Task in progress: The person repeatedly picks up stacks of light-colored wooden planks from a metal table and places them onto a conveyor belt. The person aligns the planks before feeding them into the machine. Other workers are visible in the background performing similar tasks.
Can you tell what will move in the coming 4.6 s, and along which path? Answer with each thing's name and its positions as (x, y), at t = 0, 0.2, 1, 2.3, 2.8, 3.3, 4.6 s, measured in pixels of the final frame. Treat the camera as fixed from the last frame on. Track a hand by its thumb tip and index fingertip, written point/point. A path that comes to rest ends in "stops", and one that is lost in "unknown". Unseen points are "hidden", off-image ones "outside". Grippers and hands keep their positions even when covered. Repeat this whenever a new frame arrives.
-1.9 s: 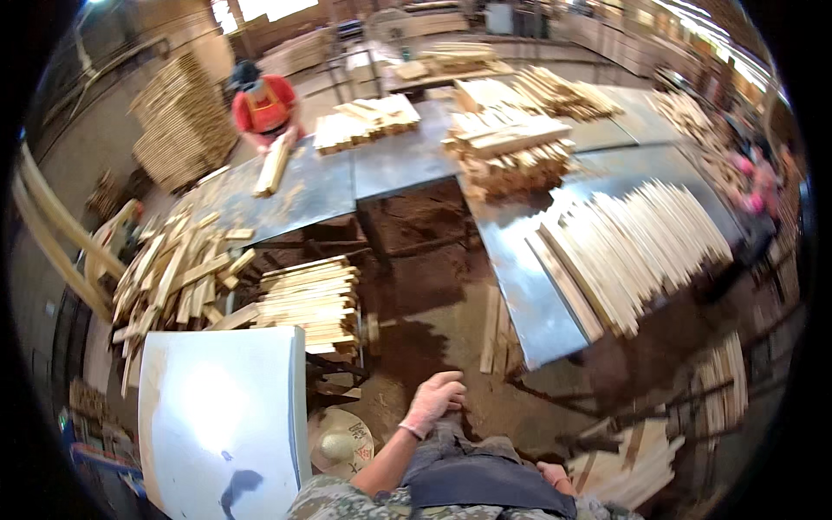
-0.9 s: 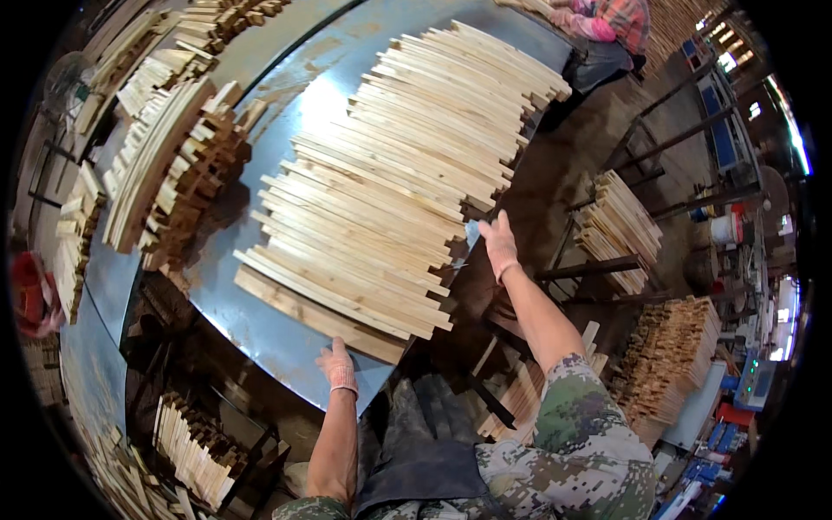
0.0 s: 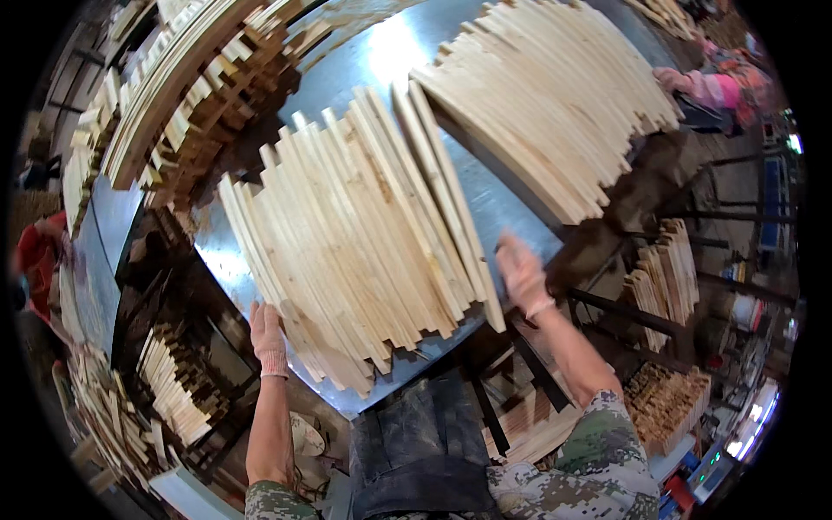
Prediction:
wide stack of pale planks: (354, 240) (358, 237) (357, 310) outside outside outside outside
left hand: (268, 309)/(269, 306) (270, 287)/(258, 279) (298, 347)/(301, 329) outside outside outside outside
right hand: (499, 254)/(503, 237) (453, 189)/(464, 165) (456, 279)/(450, 260) (202, 493)/(204, 491) outside outside outside

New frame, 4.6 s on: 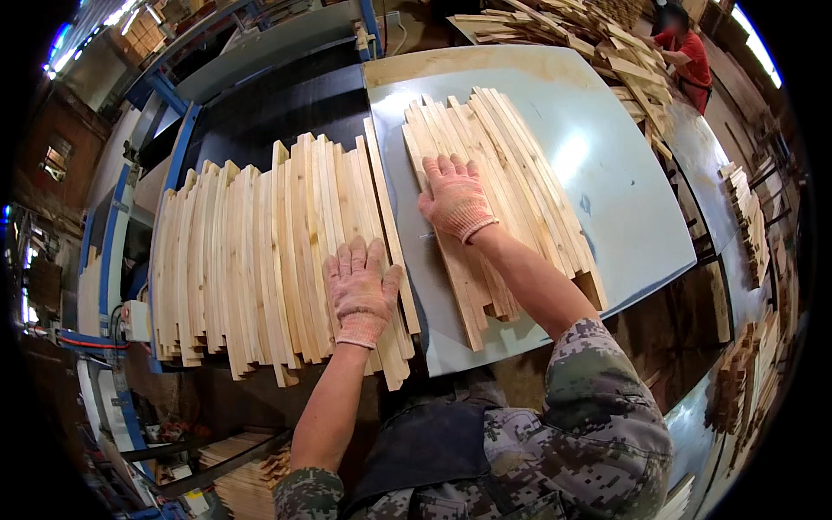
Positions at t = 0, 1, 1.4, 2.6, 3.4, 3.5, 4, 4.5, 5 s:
wide stack of pale planks: (354, 253) (339, 250) (343, 242) (321, 116) hidden hidden hidden hidden hidden
left hand: (395, 268)/(374, 241) (211, 304)/(181, 291) (146, 317)/(127, 319) (426, 427)/(436, 424) (605, 396)/(600, 396) (623, 383)/(617, 386) (690, 341)/(682, 343) (714, 313)/(706, 311) (721, 271)/(714, 270)
right hand: (429, 194)/(433, 157) (451, 225)/(448, 186) (405, 230)/(423, 206) (500, 422)/(499, 425) (532, 444)/(534, 442) (531, 447)/(532, 450) (594, 422)/(591, 426) (640, 388)/(638, 389) (710, 310)/(705, 314)

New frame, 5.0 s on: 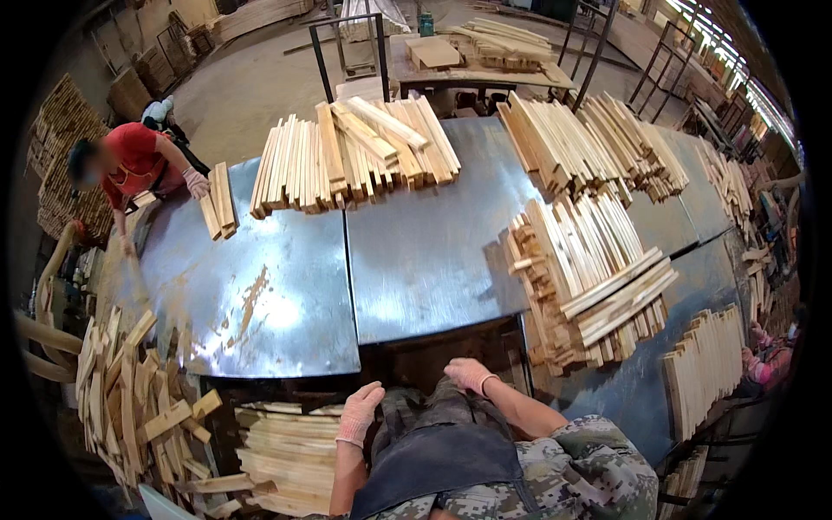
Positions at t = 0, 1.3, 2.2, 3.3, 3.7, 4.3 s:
bundle of thin wooden slats: (377, 127) (376, 121) (355, 126) (382, 149) (390, 154) (374, 155)
small bunch of yellowish planks: (330, 143) (334, 135) (338, 152) (337, 168) stops
left hand: (382, 390)/(380, 385) (337, 183)/(320, 177) (361, 192)/(343, 194) (386, 181)/(395, 194) (405, 178)/(401, 180) (392, 182)/(367, 188)
right hand: (447, 370)/(451, 374) (412, 155)/(418, 137) (376, 162)/(380, 138) (420, 189)/(393, 197) (423, 202)/(413, 212) (406, 187)/(413, 168)

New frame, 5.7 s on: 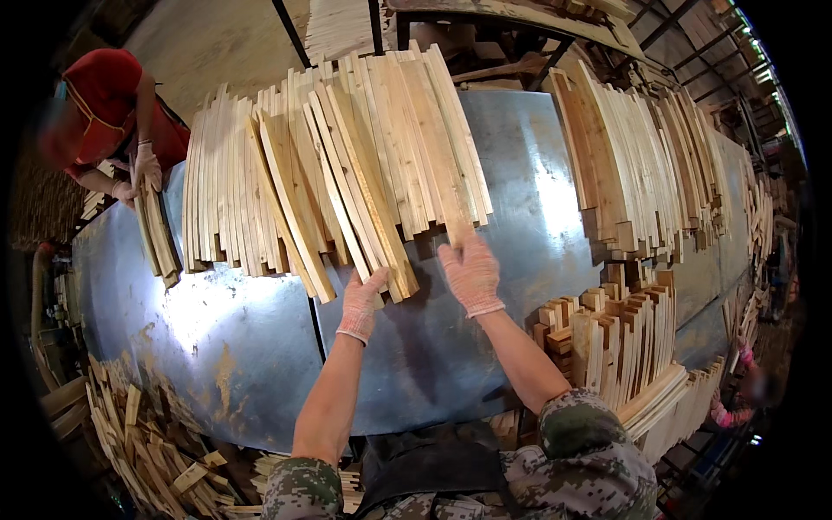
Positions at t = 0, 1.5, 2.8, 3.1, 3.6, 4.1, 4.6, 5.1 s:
bundle of thin wooden slats: (354, 188) (351, 196) (344, 235) (485, 347) (600, 410) (629, 418) (631, 430) (633, 425)
left hand: (383, 270)/(377, 261) (362, 274)/(365, 274) (387, 338)/(376, 318) (433, 433)/(423, 392) (507, 458)/(527, 416) (579, 434)/(603, 391) (581, 455)/(590, 417) (382, 339)/(358, 314)
right hand: (440, 249)/(459, 229) (405, 280)/(416, 243) (429, 308)/(441, 279) (446, 371)/(458, 345) (560, 442)/(601, 420) (605, 435)/(607, 435) (605, 446)/(613, 444) (483, 353)/(507, 333)

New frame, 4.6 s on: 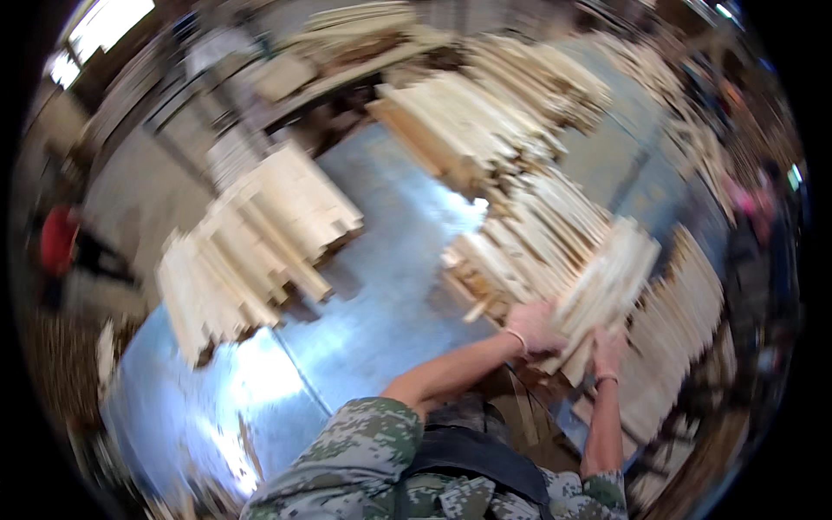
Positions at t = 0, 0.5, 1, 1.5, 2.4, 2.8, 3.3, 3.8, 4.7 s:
bundle of thin wooden slats: (595, 289) (591, 272) stops
small bunch of yellowish planks: (237, 281) (237, 281) (230, 277) (247, 277) outside outside outside outside hidden
left hand: (560, 342)/(545, 307) (327, 339)/(310, 335) (281, 305)/(261, 313) (289, 294)/(264, 306) outside (392, 516)/outside outside outside (300, 363)/(299, 367)
right hand: (601, 325)/(614, 321) (391, 304)/(404, 282) (308, 297)/(316, 268) (308, 339)/(308, 312) (360, 452)/(341, 435) (367, 452)/(350, 433) (374, 447)/(363, 428) (374, 470)/(366, 453) (370, 328)/(366, 314)

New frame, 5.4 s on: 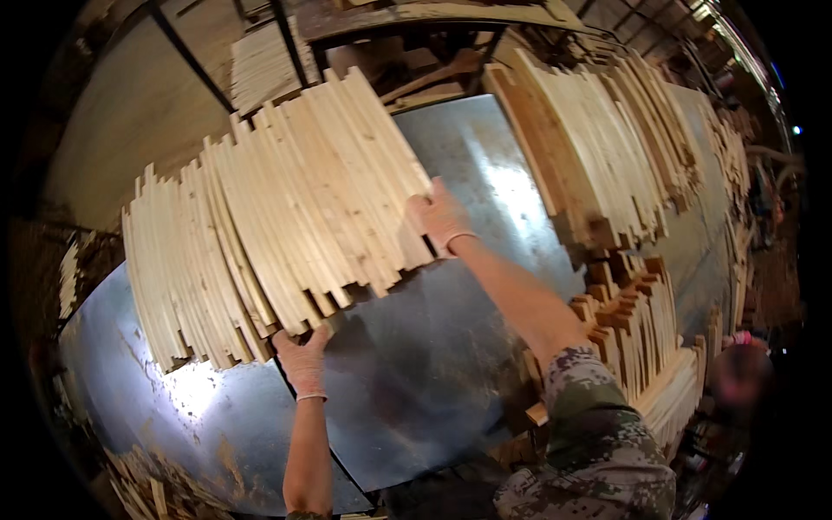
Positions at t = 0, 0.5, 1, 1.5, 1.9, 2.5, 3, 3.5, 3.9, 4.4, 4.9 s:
wide stack of pale planks: (325, 201) (326, 207) (390, 359) (406, 412) (405, 415) (396, 484) outside outside outside outside outside
left hand: (322, 327)/(284, 329) (332, 334)/(278, 318) (379, 470)/(331, 452) (346, 469)/(317, 453) (348, 468)/(333, 445) outside outside outside outside outside outside
right hand: (416, 199)/(435, 184) (410, 198)/(432, 192) (484, 373)/(494, 364) (489, 416)/(505, 394) (479, 428)/(483, 404) (471, 463)/(460, 443) outside outside outside outside outside

